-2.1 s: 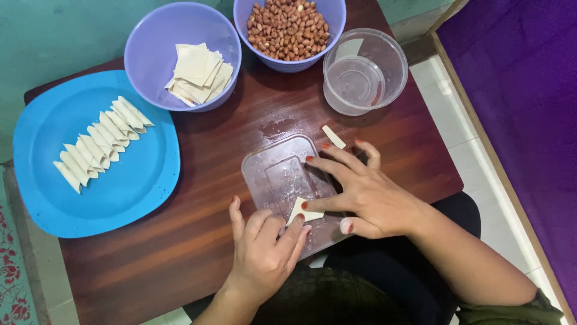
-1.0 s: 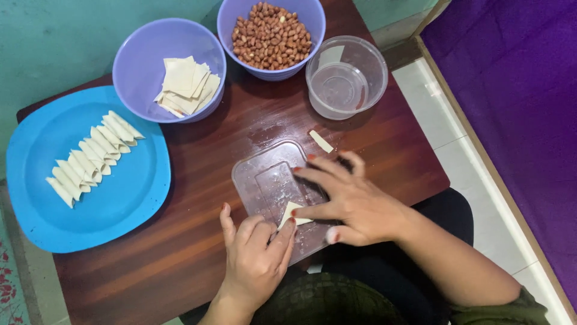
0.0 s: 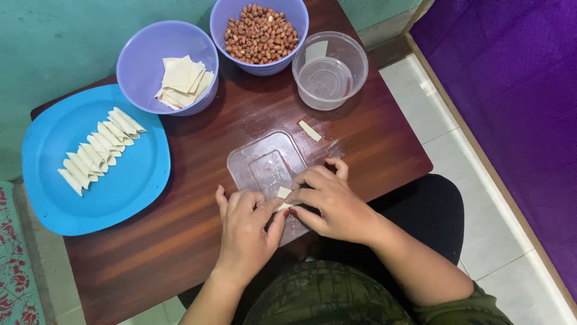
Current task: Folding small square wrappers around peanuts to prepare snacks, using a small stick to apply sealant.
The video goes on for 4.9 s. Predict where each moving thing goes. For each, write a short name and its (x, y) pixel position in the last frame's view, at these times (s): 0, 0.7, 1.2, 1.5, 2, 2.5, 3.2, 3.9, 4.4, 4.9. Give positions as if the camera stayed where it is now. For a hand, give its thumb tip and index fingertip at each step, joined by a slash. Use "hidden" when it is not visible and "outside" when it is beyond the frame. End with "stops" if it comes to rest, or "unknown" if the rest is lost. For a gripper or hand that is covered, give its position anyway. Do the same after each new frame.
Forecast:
small square dough wrapper, rolled into a tube: (284, 199) (286, 201) (284, 199) (285, 200) (285, 198) (285, 197) (287, 191) (254, 152) (252, 155) (261, 161)
left hand: (284, 213)/(279, 203) (282, 213)/(279, 207) (280, 207)/(279, 200) (283, 208)/(282, 203) (284, 207)/(281, 200) (286, 204)/(282, 199) (279, 199)/(276, 190) (256, 151)/(263, 158) (252, 157)/(259, 163) (260, 174)/(265, 172)
right hand: (296, 210)/(294, 206) (299, 209)/(294, 206) (293, 207)/(297, 203) (294, 204)/(296, 201) (294, 202)/(294, 199) (293, 200)/(293, 195) (302, 190)/(292, 180) (260, 174)/(237, 103) (260, 172)/(236, 121) (258, 170)/(241, 135)

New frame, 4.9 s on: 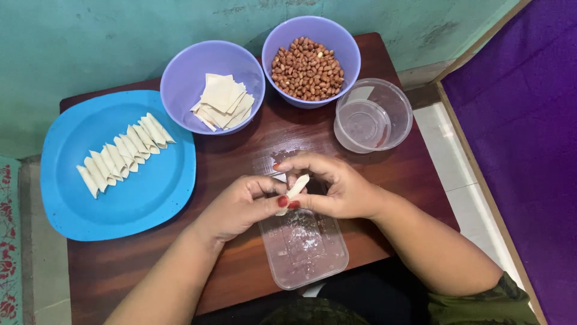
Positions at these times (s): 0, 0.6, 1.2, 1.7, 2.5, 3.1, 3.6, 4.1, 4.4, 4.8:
small square dough wrapper, rolled into a tube: (292, 193) (288, 195) (288, 180) (290, 180) (281, 183) (288, 181) (287, 179) (286, 179) (280, 183) (53, 171)
left hand: (287, 204)/(291, 202) (286, 198)/(291, 209) (290, 191)/(289, 167) (284, 183)/(286, 174) (293, 190)/(288, 174) (292, 193)/(288, 173) (290, 190)/(285, 170) (290, 190)/(285, 172) (282, 196)/(280, 180) (75, 175)/(51, 163)
right hand: (291, 204)/(279, 166) (294, 206)/(279, 159) (286, 189)/(281, 162) (287, 187)/(281, 167) (286, 185)/(282, 183) (288, 186)/(288, 182) (289, 185)/(287, 180) (288, 185)/(287, 179) (289, 190)/(284, 175) (295, 189)/(283, 168)

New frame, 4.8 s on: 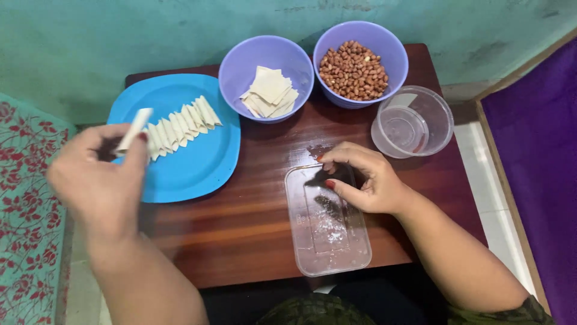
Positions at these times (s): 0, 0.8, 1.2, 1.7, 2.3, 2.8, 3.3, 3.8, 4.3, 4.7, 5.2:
small square dough wrapper, rolled into a tube: (134, 131) (121, 143) (133, 149) (143, 157) stops
flat square dough wrapper: hidden hidden hidden hidden hidden hidden (270, 90) (301, 133) (322, 209) (327, 206) (327, 204)
left hand: (138, 142)/(121, 127) (123, 149)/(118, 151) (130, 147)/(118, 157) (125, 152)/(121, 152) (247, 105)/(251, 103) (260, 108)/(265, 103) (268, 90)/(272, 90) (274, 123)/(289, 107) (317, 205)/(316, 191) (322, 199)/(315, 191) (310, 209)/(313, 191)
right hand: (331, 184)/(323, 162) (331, 185)/(322, 176) (330, 187)/(321, 178) (332, 186)/(322, 178) (327, 177)/(334, 181) (321, 178)/(326, 180) (325, 175)/(328, 177) (334, 173)/(331, 179) (350, 149)/(326, 157) (354, 140)/(328, 144) (334, 177)/(336, 175)

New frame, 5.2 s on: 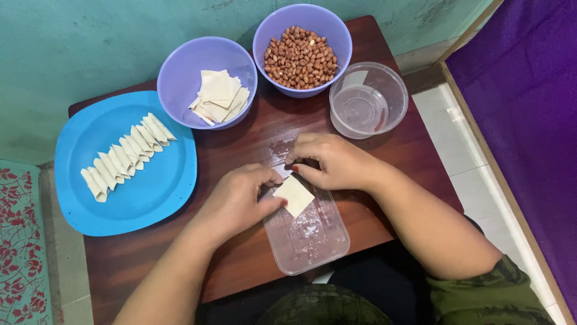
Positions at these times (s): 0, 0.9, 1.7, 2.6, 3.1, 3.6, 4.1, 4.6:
flat square dough wrapper: (294, 196) (303, 195) (304, 185) (302, 193) (287, 160) (284, 157) (276, 154) (282, 158)
clear plastic container lid: (304, 218) (295, 204) (290, 178) stops
left hand: (278, 204)/(277, 186) (312, 262)/(298, 201) (303, 240)/(295, 173) (285, 213)/(287, 163) (286, 163)/(285, 156) (280, 163)/(283, 162) (265, 152)/(272, 156) (271, 162)/(275, 157)
right hand: (295, 168)/(297, 166) (326, 241)/(319, 211) (314, 209)/(309, 179) (314, 198)/(297, 171) (289, 170)/(274, 139) (281, 150)/(281, 155) (280, 153)/(284, 151) (279, 171)/(276, 135)

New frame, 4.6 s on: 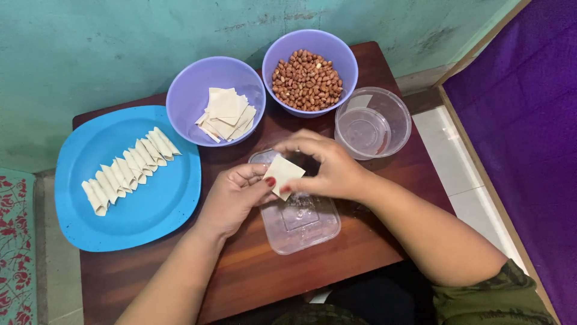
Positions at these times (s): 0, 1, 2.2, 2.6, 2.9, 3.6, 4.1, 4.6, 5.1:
flat square dough wrapper: (283, 176) (285, 186) (281, 189) (282, 182) (277, 184) (276, 186) (285, 189) (284, 185) (282, 184)
left hand: (272, 179)/(275, 174) (276, 181)/(277, 190) (268, 175)/(264, 207) (275, 193)/(273, 191) (274, 186)/(272, 187) (269, 177)/(274, 189) (282, 193)/(281, 196) (276, 185)/(278, 190) (279, 198)/(276, 197)
right hand: (281, 190)/(278, 153) (286, 170)/(291, 184) (276, 185)/(279, 181) (280, 190)/(282, 186) (279, 188)/(284, 182) (282, 187)/(286, 184) (282, 189)/(289, 184) (285, 176)/(286, 179) (278, 195)/(283, 187)

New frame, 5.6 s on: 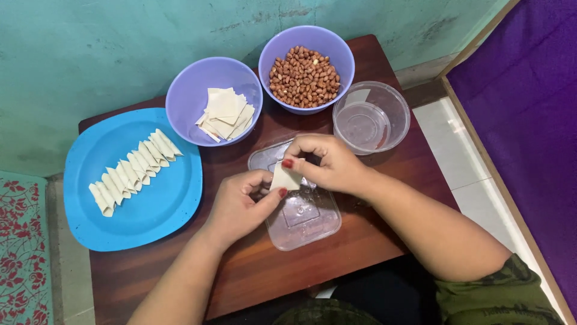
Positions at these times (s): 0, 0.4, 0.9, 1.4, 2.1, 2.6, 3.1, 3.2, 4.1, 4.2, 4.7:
flat square dough wrapper: (286, 177) (279, 179) (293, 197) (297, 200) stops
left hand: (282, 193)/(280, 194) (274, 184)/(276, 182) (272, 191)/(282, 194) (269, 200)/(272, 206) (283, 187)/(272, 197) (285, 181)/(275, 187) (282, 179)/(278, 181) (283, 179)/(279, 181) (288, 181)/(283, 178) (287, 181)/(283, 178) (290, 228)/(288, 226)
right hand: (286, 164)/(288, 168) (287, 180)/(290, 182) (314, 199)/(309, 203) (317, 196)/(318, 194) (304, 189)/(302, 188) (337, 78)/(325, 71) (333, 68)/(332, 68) (332, 70)/(328, 71) (322, 76)/(322, 80) (323, 77)/(323, 81) (320, 203)/(323, 198)

